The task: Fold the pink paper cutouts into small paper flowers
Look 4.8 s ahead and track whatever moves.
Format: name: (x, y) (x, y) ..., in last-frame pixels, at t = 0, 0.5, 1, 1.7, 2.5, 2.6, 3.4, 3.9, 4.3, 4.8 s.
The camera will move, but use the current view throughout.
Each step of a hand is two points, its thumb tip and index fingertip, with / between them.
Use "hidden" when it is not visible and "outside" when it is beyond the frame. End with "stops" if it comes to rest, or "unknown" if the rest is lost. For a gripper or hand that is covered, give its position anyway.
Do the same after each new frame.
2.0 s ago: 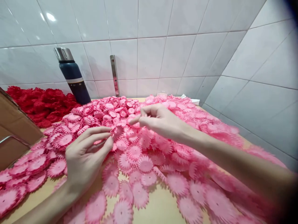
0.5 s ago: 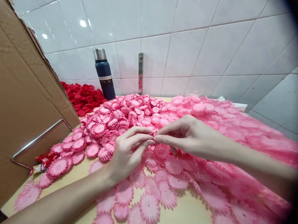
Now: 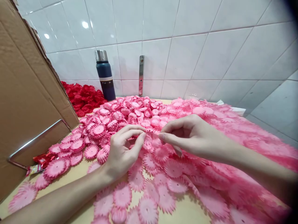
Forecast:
left hand: (145, 136)/(149, 137) (147, 139)/(154, 139) (148, 140)/(153, 140) (143, 135)/(148, 136) (149, 142)/(154, 141) (150, 142)/(155, 143) (149, 140)/(159, 144) (153, 143)/(156, 143) (152, 143)/(153, 142) (151, 141)/(154, 132)
right hand: (161, 140)/(165, 149) (169, 128)/(173, 135) (158, 135)/(168, 143) (166, 136)/(179, 135) (162, 137)/(175, 143) (164, 140)/(176, 145) (151, 139)/(157, 144) (167, 137)/(173, 142) (173, 125)/(177, 133) (155, 142)/(160, 140)

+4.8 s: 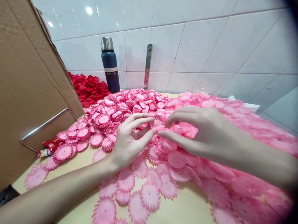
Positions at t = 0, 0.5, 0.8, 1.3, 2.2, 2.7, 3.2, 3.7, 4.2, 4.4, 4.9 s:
small stack of pink paper cutouts: (157, 126) (161, 132) (161, 134) (160, 132) (160, 134) (160, 134) (159, 130) (159, 130) (159, 130) (159, 130) (154, 127)
left hand: (156, 131)/(160, 122) (159, 142)/(167, 126) (160, 143)/(167, 127) (161, 143)/(163, 127) (161, 145)/(164, 127) (162, 146)/(161, 132) (159, 135)/(160, 139) (157, 136)/(160, 138) (157, 137)/(162, 139) (154, 136)/(158, 139) (151, 132)/(148, 126)
right hand: (161, 133)/(166, 131) (164, 138)/(167, 147) (163, 138)/(166, 147) (165, 140)/(162, 143) (164, 141)/(162, 145) (163, 140)/(165, 145) (162, 136)/(162, 142) (163, 136)/(165, 142) (162, 135)/(162, 143) (166, 131)/(168, 138) (168, 129)/(172, 137)

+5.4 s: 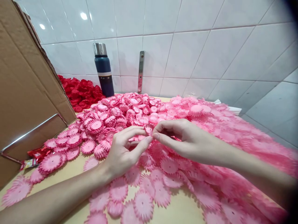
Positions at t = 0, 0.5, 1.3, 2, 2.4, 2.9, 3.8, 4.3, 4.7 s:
small stack of pink paper cutouts: (149, 131) (149, 132) (149, 133) (150, 134) (150, 135) (151, 137) (153, 139) stops
left hand: (149, 140)/(151, 138) (149, 139)/(151, 139) (151, 139)/(153, 140) (152, 140)/(153, 143) (150, 139)/(152, 142) (149, 139)/(151, 143) (148, 143)/(151, 147) (150, 145)/(153, 148) (151, 144)/(154, 147)
right hand: (154, 138)/(156, 145) (156, 137)/(152, 141) (156, 138)/(153, 142) (155, 138)/(159, 145) (155, 141)/(155, 146) (167, 127)/(168, 130) (165, 134)/(167, 136) (159, 135)/(168, 136) (160, 139)/(165, 142)

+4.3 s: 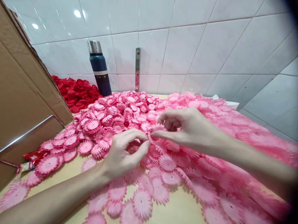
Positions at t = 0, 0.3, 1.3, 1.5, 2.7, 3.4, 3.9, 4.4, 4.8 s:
small stack of pink paper cutouts: (151, 137) (151, 137) (148, 134) (149, 131) (148, 133) (149, 136) (149, 135) (148, 133) (147, 132)
left hand: (148, 143)/(150, 146) (148, 142)/(152, 145) (144, 136)/(145, 142) (148, 135)/(149, 138) (150, 139)/(151, 128) (149, 146)/(151, 130) (150, 146)/(150, 129) (144, 133)/(142, 131) (147, 137)/(145, 131)
right hand: (156, 133)/(165, 133) (157, 137)/(162, 139) unknown

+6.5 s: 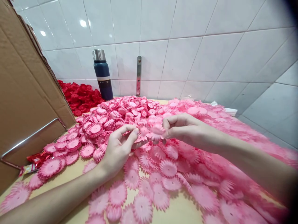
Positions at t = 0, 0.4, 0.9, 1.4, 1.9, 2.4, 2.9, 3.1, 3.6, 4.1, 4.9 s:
small stack of pink paper cutouts: (144, 132) (145, 135) (145, 141) (149, 139) (145, 133) (149, 137) (150, 137) (151, 136) (151, 135) (152, 139) (150, 143)
single pale pink paper cutout: (158, 131) (169, 133) (166, 143) (170, 139) hidden hidden hidden hidden hidden hidden hidden
left hand: (141, 132)/(141, 136) (141, 131)/(141, 136) (142, 133)/(142, 141) (146, 134)/(147, 140) (142, 129)/(143, 134) (146, 136)/(149, 140) (144, 136)/(147, 139) (146, 141)/(151, 140) (147, 144)/(148, 142) (153, 146)/(154, 130) (153, 146)/(154, 140)
right hand: (161, 138)/(169, 139) (175, 138)/(184, 136) (171, 147)/(180, 147) (153, 146)/(170, 146) (158, 124)/(159, 120) (151, 141)/(157, 146) (164, 137)/(163, 134) (157, 139)/(161, 139) (155, 136)/(165, 148) (156, 139)/(158, 150) (159, 145)/(155, 155)

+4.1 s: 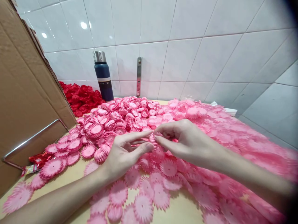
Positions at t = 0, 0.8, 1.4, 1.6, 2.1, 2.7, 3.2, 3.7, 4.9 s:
small stack of pink paper cutouts: (153, 139) (150, 144) (144, 133) (145, 134) (152, 132) (150, 136) stops
left hand: (153, 146)/(154, 131) (154, 147)/(154, 141) (143, 132)/(138, 132) (143, 132)/(140, 129) (153, 142)/(151, 131) (151, 145)/(149, 130) (151, 146)/(150, 132) (152, 148)/(151, 134) (149, 138)/(150, 142)
right hand: (156, 139)/(158, 150) (159, 145)/(155, 155) (168, 118)/(165, 110) (163, 123)/(164, 111) (158, 133)/(152, 139) (153, 147)/(152, 139) (152, 148)/(155, 139) (154, 146)/(157, 140) (157, 141)/(158, 139)

